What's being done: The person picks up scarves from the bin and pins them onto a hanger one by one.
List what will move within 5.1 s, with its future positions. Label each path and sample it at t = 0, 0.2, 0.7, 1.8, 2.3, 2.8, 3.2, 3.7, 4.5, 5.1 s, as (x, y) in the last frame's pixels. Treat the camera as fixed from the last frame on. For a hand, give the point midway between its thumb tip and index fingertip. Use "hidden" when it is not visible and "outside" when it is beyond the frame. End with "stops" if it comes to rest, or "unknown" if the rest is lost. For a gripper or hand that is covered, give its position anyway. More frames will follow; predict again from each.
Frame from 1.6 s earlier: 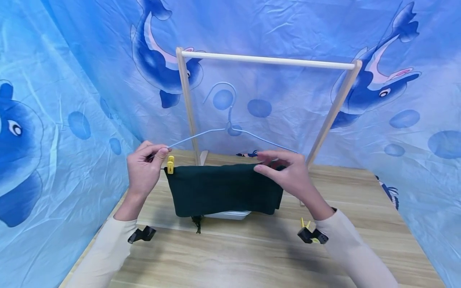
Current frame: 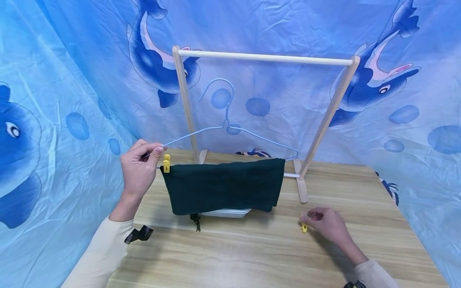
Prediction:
yellow clothespin: (304, 227) (304, 227) (304, 226) (310, 196) (310, 174) (299, 161) (286, 160) (282, 159) (280, 162) (281, 163)
right hand: (302, 220) (301, 220) (297, 219) (309, 194) (313, 176) (305, 163) (292, 160) (286, 159) (281, 162) (283, 157)

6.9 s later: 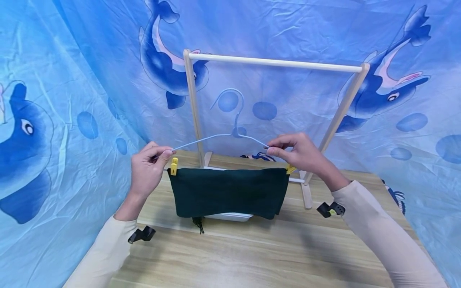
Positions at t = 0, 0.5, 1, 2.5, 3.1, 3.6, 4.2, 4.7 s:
light blue wire hanger: (236, 134) (240, 129) (248, 126) (328, 96) (342, 89) (341, 81) (325, 83) (316, 95)
dark green scarf: (228, 192) (235, 189) (242, 187) (300, 172) (318, 167) (320, 158) (308, 152) (302, 155)
yellow clothespin: (291, 170) (298, 166) (305, 165) (388, 160) (404, 157) (402, 148) (371, 147) (359, 152)
yellow clothespin: (174, 166) (179, 160) (186, 156) (244, 124) (262, 115) (268, 106) (266, 102) (263, 109)
left hand: (167, 152) (173, 146) (179, 141) (186, 120) (193, 121) stops
right hand: (265, 150) (271, 145) (280, 142) (363, 121) (378, 114) (375, 105) (353, 105) (341, 113)

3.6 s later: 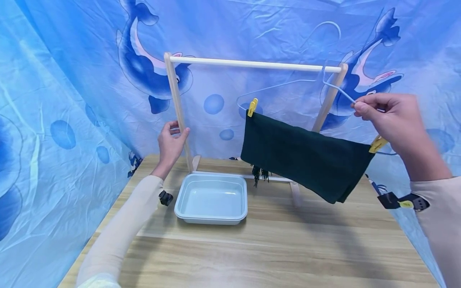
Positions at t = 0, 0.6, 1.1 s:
light blue wire hanger: (321, 81) (306, 84) (298, 95)
dark green scarf: (304, 156) (293, 151) (288, 154)
yellow clothespin: (378, 144) (351, 143) (340, 149)
right hand: (353, 103) (333, 104) (322, 112)

